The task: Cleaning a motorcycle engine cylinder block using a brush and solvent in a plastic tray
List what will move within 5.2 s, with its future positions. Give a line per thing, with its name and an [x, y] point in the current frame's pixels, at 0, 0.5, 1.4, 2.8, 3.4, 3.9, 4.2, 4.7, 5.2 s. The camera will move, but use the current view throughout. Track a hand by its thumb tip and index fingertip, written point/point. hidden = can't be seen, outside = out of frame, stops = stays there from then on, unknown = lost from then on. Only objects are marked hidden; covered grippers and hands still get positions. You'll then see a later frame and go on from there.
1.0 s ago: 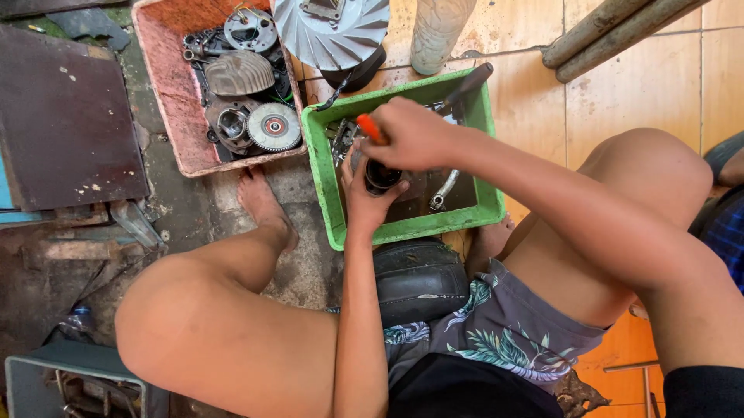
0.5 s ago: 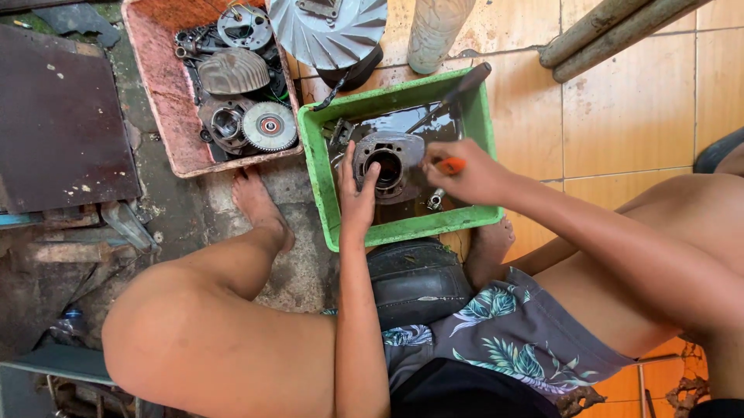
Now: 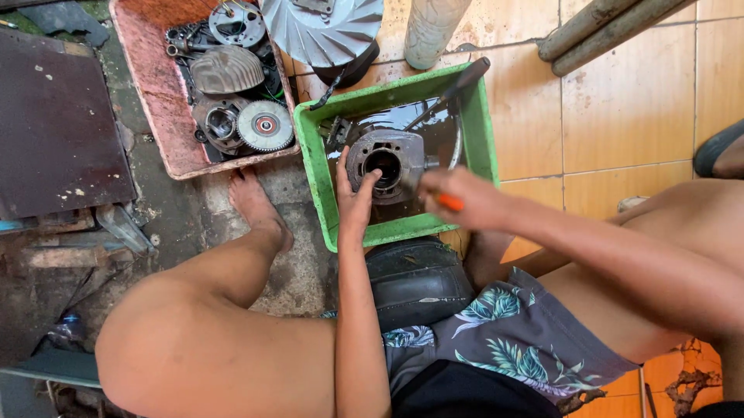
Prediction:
orange-handled brush: [435, 195] [455, 174] [460, 209] [452, 150] [445, 139] [441, 143] [436, 141] [433, 185] [446, 151]
right hand: [429, 205]/[424, 207] [449, 181]/[449, 177] [453, 218]/[453, 216] [439, 162]/[437, 161] [433, 144]/[428, 144] [427, 158]/[434, 166] [424, 158]/[427, 161] [438, 190]/[422, 179] [427, 158]/[421, 160]

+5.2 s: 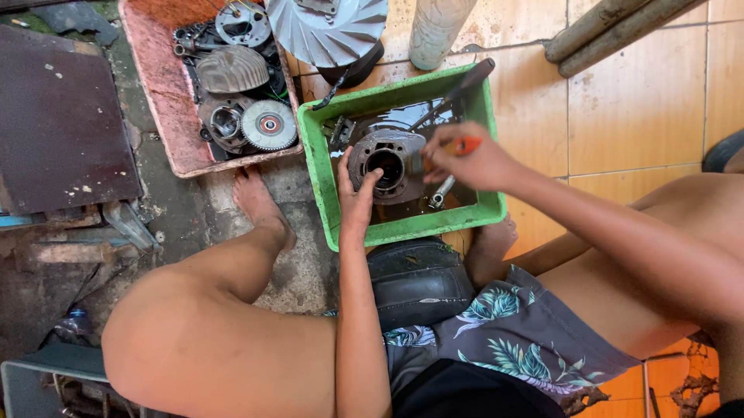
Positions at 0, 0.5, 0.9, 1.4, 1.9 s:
orange-handled brush: [449, 151] [446, 168] [439, 170] [431, 217] [401, 215]
left hand: [380, 171]/[350, 146] [381, 170]/[350, 146] [380, 169]/[350, 145] [373, 165]/[349, 145] [346, 161]/[350, 147]
right hand: [430, 158]/[423, 160] [423, 175]/[423, 178] [425, 181]/[431, 173] [421, 216]/[417, 220] [414, 209]/[401, 212]

